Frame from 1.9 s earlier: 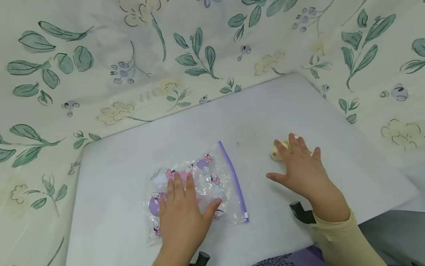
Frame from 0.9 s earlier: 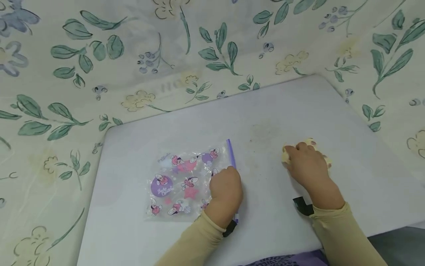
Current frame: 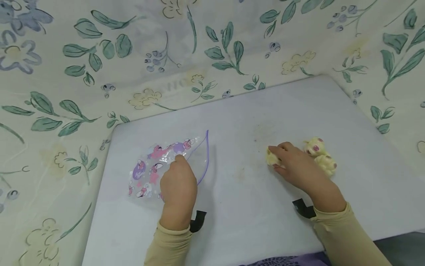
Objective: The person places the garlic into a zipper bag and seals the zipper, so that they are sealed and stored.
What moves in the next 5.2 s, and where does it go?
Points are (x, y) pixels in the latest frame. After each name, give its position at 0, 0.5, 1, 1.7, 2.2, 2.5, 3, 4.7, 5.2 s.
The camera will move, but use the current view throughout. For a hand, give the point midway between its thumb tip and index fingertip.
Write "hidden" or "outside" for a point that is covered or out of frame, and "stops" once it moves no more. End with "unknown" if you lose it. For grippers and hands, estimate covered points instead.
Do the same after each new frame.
clear printed zipper bag with purple zip: (169, 168) (201, 170) (207, 160) (195, 158) (188, 161) (189, 164) (194, 164) (195, 175) (195, 174)
pale yellow garlic bulb: (274, 157) (244, 170) (244, 172) (233, 166) (225, 164) hidden hidden hidden (180, 172)
left hand: (172, 166) (211, 169) (215, 161) (204, 153) (199, 150) (204, 152) (208, 153) (221, 164) (218, 162)
right hand: (260, 158) (233, 173) (230, 174) (219, 168) (211, 166) (212, 167) (207, 171) unknown

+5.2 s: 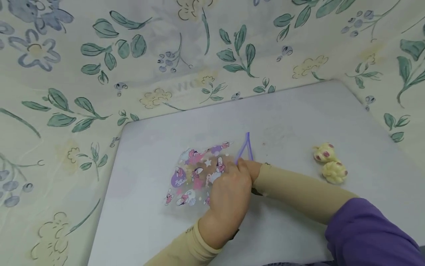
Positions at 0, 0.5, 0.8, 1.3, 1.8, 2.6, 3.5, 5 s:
pale yellow garlic bulb: (325, 153) (325, 153) (325, 153) (325, 153) (319, 150) (300, 145) hidden hidden

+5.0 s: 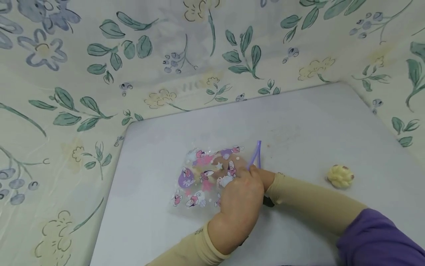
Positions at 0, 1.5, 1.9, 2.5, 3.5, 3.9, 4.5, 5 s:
pale yellow garlic bulb: (341, 177) (341, 177) (341, 177) (341, 177) (341, 177) (341, 177) (335, 174) (332, 176)

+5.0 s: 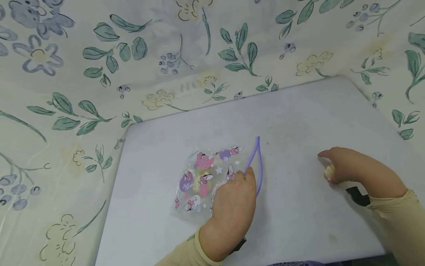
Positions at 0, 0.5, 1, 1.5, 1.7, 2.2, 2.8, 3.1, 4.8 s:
clear printed zipper bag with purple zip: (213, 180) (213, 180) (213, 180) (213, 180) (214, 180) (217, 182) (218, 182) (217, 182) (222, 184)
pale yellow garlic bulb: (331, 172) (326, 160) (304, 156) (282, 176) (276, 188) (267, 196) hidden hidden hidden
left hand: (236, 175) (235, 175) (236, 175) (236, 175) (237, 175) (241, 178) (242, 177) (242, 178) (249, 182)
right hand: (312, 167) (310, 159) (287, 158) (264, 178) (258, 190) (242, 197) (234, 191) (227, 186) unknown

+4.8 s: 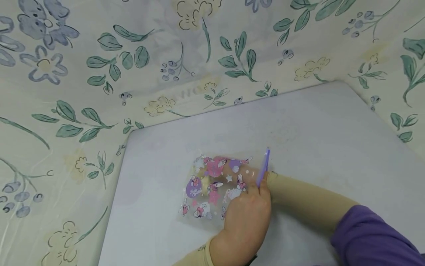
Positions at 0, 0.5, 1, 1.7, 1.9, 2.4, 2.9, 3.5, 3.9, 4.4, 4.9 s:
clear printed zipper bag with purple zip: (223, 188) (222, 186) (214, 181) (234, 183) (234, 184) (236, 162) (240, 179) (240, 192) (236, 196) (232, 193) (229, 189)
pale yellow garlic bulb: (207, 182) (207, 182) hidden hidden hidden hidden (261, 198) hidden hidden hidden hidden
pale yellow garlic bulb: hidden hidden hidden hidden hidden hidden (247, 206) (252, 210) (246, 213) (240, 211) (237, 211)
left hand: (250, 186) (248, 186) (231, 180) (214, 170) (211, 170) (197, 182) (177, 169) (185, 166) (183, 170) (184, 170) (175, 170)

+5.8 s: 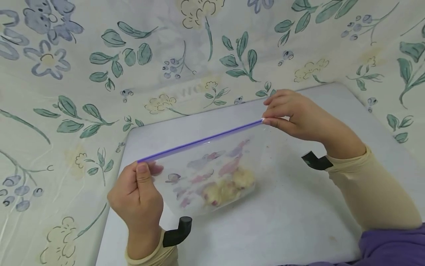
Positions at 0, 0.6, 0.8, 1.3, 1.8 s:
clear printed zipper bag with purple zip: (210, 171) (224, 169) (232, 166) (211, 156) hidden
pale yellow garlic bulb: (214, 195) (226, 192) (235, 193) hidden hidden
pale yellow garlic bulb: (244, 178) (239, 168) (240, 169) hidden hidden
left hand: (138, 163) (184, 170) (214, 180) (221, 178) unknown
right hand: (253, 123) (211, 112) (201, 126) (186, 130) unknown

